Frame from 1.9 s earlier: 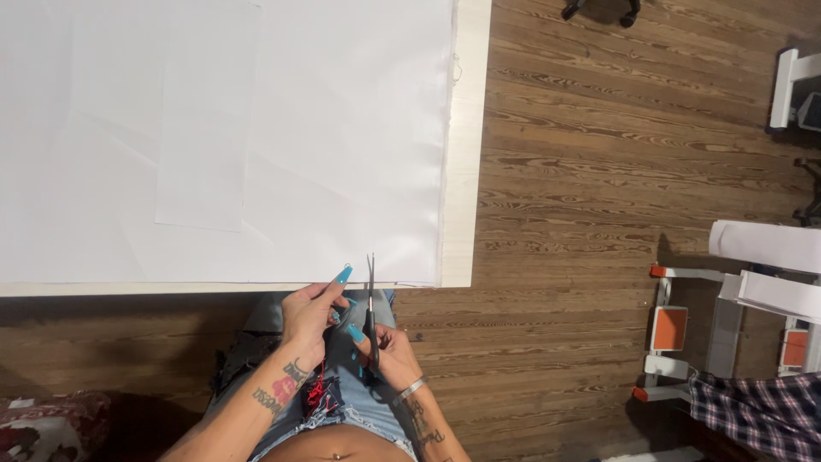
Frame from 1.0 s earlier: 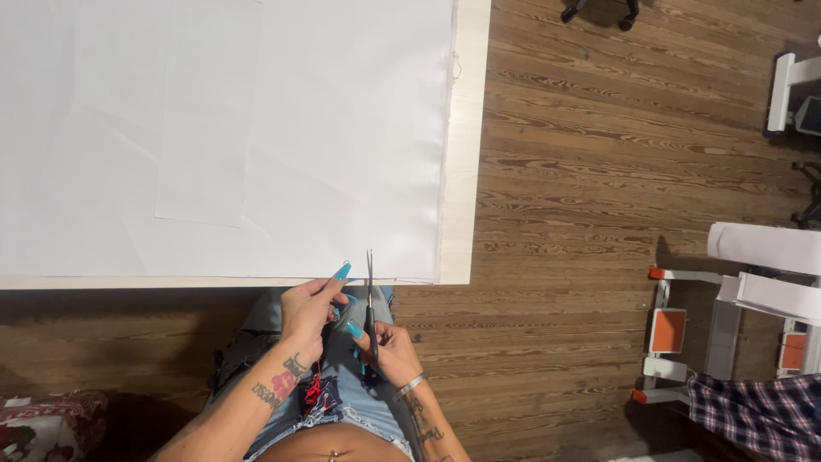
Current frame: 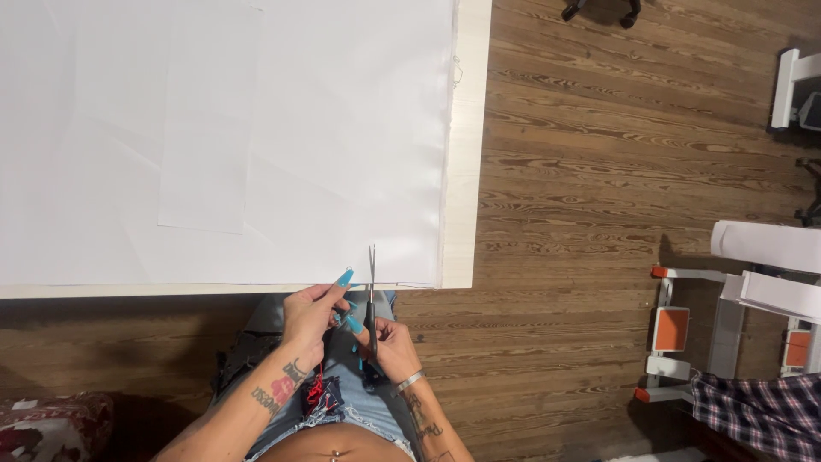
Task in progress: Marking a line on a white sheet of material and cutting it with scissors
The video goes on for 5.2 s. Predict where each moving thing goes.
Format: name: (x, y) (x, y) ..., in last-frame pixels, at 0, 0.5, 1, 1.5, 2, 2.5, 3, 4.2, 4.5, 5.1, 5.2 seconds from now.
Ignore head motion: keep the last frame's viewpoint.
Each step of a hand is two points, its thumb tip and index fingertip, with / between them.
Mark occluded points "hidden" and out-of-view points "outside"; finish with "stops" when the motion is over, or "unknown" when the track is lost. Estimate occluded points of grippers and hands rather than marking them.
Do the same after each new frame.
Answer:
black-handled scissors: (372, 303) (372, 302) (373, 293) (373, 289) (372, 289) (374, 274) (375, 274) (380, 247) stops
left hand: (346, 285)/(348, 290) (347, 286)/(348, 290) (344, 287)/(343, 287) (328, 287)/(322, 284) stops
right hand: (352, 324)/(376, 344) (352, 321)/(381, 344) (352, 316)/(365, 337) (349, 309)/(368, 332) (348, 314)/(365, 334) (348, 297)/(363, 321) (350, 298)/(368, 320) (355, 264)/(377, 294) (357, 258)/(377, 286) stops

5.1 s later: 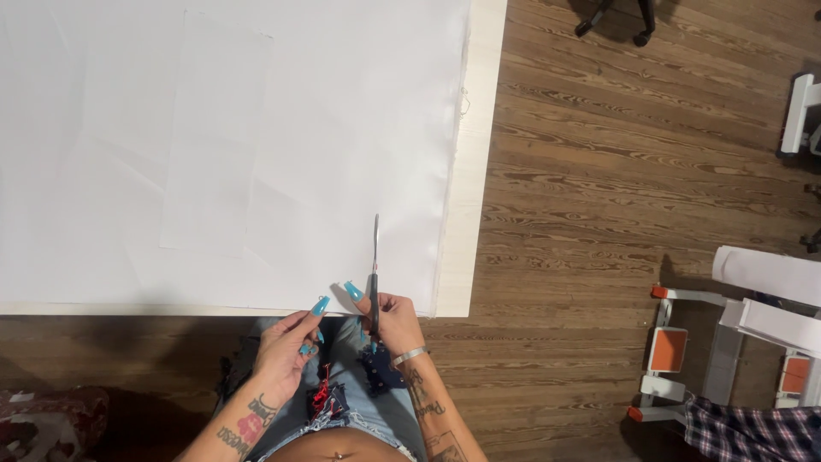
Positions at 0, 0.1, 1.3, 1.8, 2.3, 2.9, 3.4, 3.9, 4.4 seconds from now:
black-handled scissors: (375, 273) (375, 274) (375, 248) (375, 242) (375, 237) (376, 225) (375, 215) (375, 207) (374, 196)
right hand: (352, 294)/(372, 321) (353, 294)/(372, 320) (350, 263)/(368, 297) (351, 258)/(369, 290) (353, 255)/(372, 285) (353, 240)/(368, 272) (351, 231)/(372, 264) (349, 220)/(373, 253) (350, 210)/(373, 243)

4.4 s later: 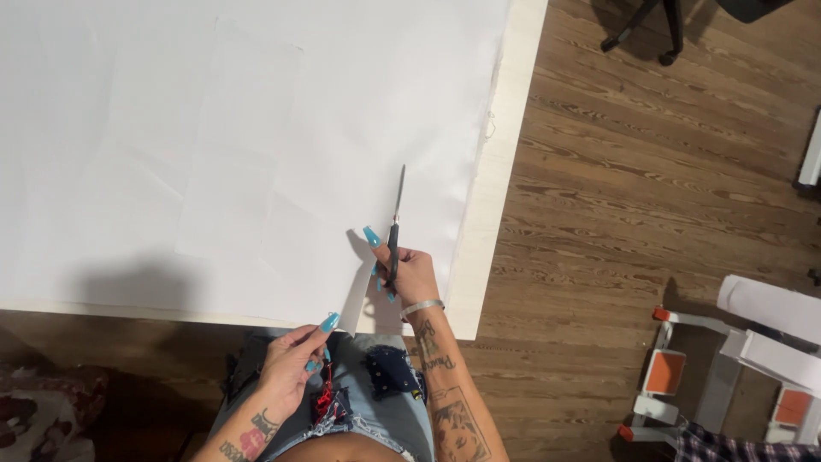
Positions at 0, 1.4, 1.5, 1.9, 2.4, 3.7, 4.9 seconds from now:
black-handled scissors: (394, 225) (400, 192) (400, 193) (402, 182) (400, 179) (570, 178) (514, 138)
left hand: (329, 329)/(325, 326) (329, 330)/(326, 329) (329, 329)/(326, 329) (328, 330)/(324, 328) (329, 330)/(324, 326) (509, 245)/(494, 203) (548, 164)/(506, 159)
right hand: (369, 237)/(389, 272) (374, 203)/(392, 236) (373, 204)/(393, 238) (373, 194)/(390, 227) (373, 194)/(390, 225) (572, 205)/(592, 209) (527, 162)/(543, 159)

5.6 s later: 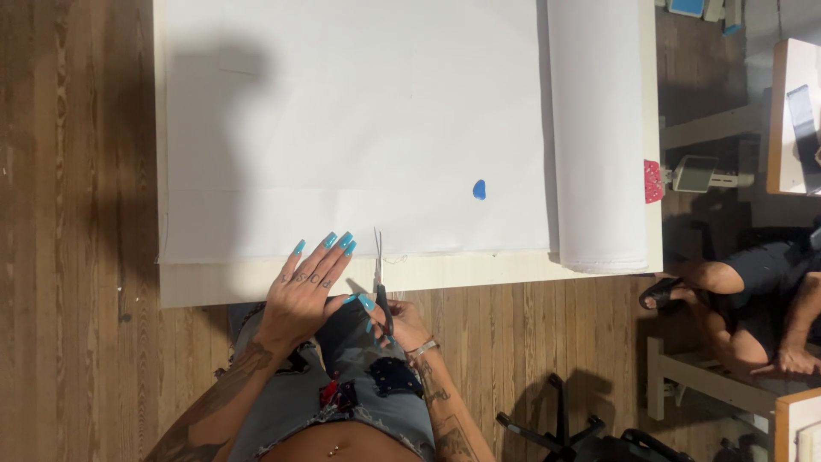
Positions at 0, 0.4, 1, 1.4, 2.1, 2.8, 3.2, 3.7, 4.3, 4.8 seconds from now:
black-handled scissors: (381, 286) (380, 287) (384, 284) (384, 284) (382, 277) (383, 267) (384, 264) (384, 256) (382, 247) (381, 240)
left hand: (354, 296)/(351, 251) (355, 292)/(352, 251) (346, 284)/(336, 242) (345, 284)/(335, 243) (346, 283)/(335, 242) (345, 283)/(336, 240) (347, 281)/(337, 240) (342, 284)/(333, 243) (345, 282)/(335, 243) (347, 279)/(336, 237)
right hand: (362, 303)/(371, 323) (363, 308)/(372, 327) (365, 302)/(374, 321) (365, 303)/(376, 323) (362, 293)/(373, 314) (360, 284)/(374, 307) (360, 280)/(375, 302) (362, 272)/(378, 295) (359, 263)/(374, 287) (360, 256)/(373, 278)

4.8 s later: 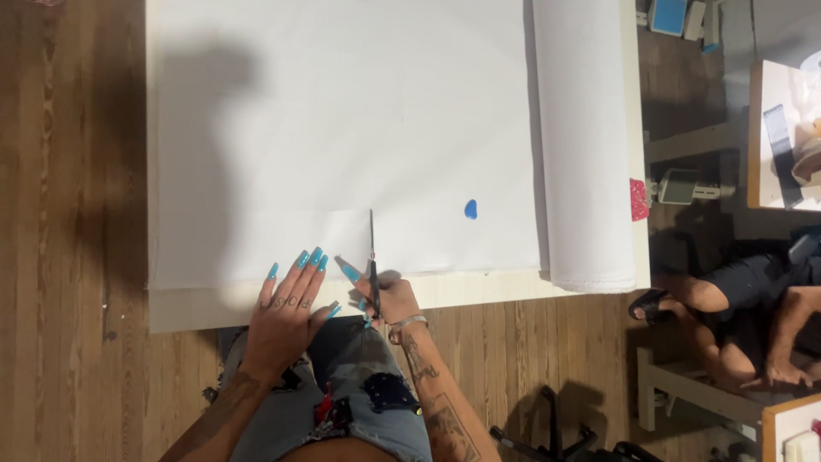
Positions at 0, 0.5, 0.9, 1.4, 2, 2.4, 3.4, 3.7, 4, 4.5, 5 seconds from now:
black-handled scissors: (372, 263) (373, 264) (373, 264) (373, 262) (374, 261) (372, 261) (418, 210) stops
left hand: (338, 306)/(327, 264) (332, 305)/(321, 267) (330, 307)/(320, 266) (331, 308)/(321, 266) (331, 307)/(321, 266) (333, 305)/(321, 266) (333, 298)/(324, 263) (333, 295)/(325, 265) (331, 294)/(323, 264) (373, 282)/(360, 251) (370, 282)/(365, 252)
right hand: (351, 280)/(365, 302) (355, 283)/(359, 298) (355, 283)/(358, 298) (351, 279)/(366, 301) (351, 279)/(366, 298) (349, 275)/(364, 297) (431, 234)/(451, 225) (425, 224)/(450, 213) (431, 221)/(453, 213) (420, 231)/(447, 220) (426, 225)/(451, 214)

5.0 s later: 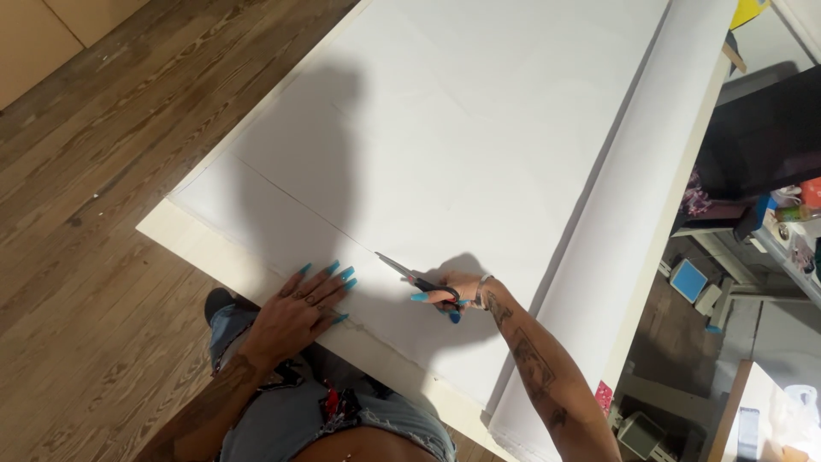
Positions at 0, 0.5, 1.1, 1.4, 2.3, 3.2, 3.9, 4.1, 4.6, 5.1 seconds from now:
black-handled scissors: (418, 281) (419, 281) (421, 283) (441, 303) (280, 264) (215, 17) (209, 218) (150, 231) (95, 92) (64, 37)
rectangular piece of white fabric: (276, 235) (276, 235) (272, 241) (250, 235) (153, 184) (220, 9) (237, 140) (282, 179) (264, 185) (193, 159)
left hand: (337, 316)/(352, 287) (338, 317)/(349, 289) (338, 320)/(346, 290) (311, 343)/(326, 300) (71, 223)/(102, 203) outside (242, 93)/(248, 115) (254, 135)/(266, 141) (191, 144)/(191, 149) (143, 61)/(168, 115)
right hand: (415, 300)/(440, 305) (411, 308)/(437, 308) (417, 312)/(443, 309) (436, 326)/(459, 337) (245, 266)/(254, 272) outside (239, 160)/(243, 186) (160, 175)/(164, 207) (114, 66)/(107, 59) outside/(90, 15)

